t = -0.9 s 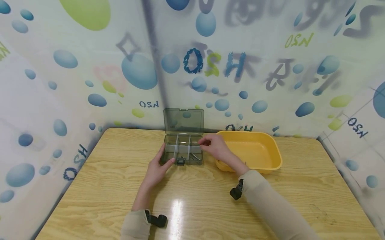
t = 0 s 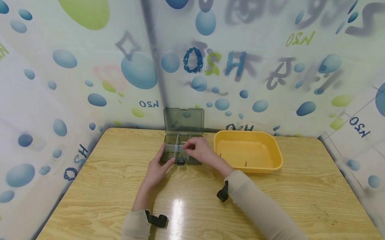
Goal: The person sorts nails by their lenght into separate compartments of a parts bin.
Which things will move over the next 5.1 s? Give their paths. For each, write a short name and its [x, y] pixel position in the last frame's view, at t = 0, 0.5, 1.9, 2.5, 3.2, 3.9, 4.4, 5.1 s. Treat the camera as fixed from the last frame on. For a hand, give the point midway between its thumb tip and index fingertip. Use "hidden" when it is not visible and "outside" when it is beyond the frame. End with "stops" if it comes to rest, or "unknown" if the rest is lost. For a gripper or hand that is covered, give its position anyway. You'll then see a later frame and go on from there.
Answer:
small metal nail: [246, 163] [246, 163] [246, 163] [246, 163] [245, 164] [239, 161] [231, 150] [209, 145]
right hand: [181, 150] [182, 149] [226, 152] [241, 163] [240, 165] [237, 161] [229, 151] [209, 146]

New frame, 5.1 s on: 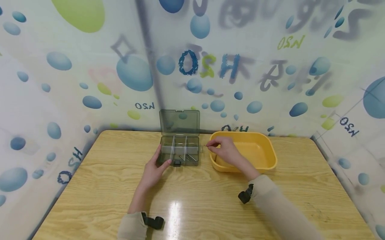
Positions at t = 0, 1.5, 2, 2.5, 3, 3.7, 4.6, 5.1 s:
small metal nail: [205, 146] [178, 144] hidden hidden hidden hidden hidden hidden
right hand: [204, 147] [177, 148] [190, 146] [207, 146] [218, 147] [213, 155] [213, 159] [215, 158]

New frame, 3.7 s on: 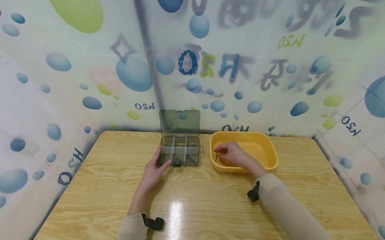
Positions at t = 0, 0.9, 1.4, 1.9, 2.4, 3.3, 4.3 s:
small metal nail: [216, 158] [217, 159] [218, 158] [215, 151] [209, 145] [179, 144] hidden
right hand: [213, 155] [214, 159] [215, 158] [212, 151] [208, 147] [179, 146] [185, 143]

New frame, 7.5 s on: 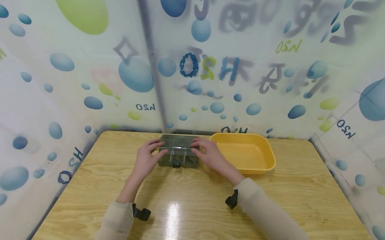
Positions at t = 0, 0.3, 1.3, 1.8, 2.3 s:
left hand: [162, 147] [162, 151] [163, 158] stops
right hand: [188, 148] [187, 153] [183, 162] [180, 164] [177, 162]

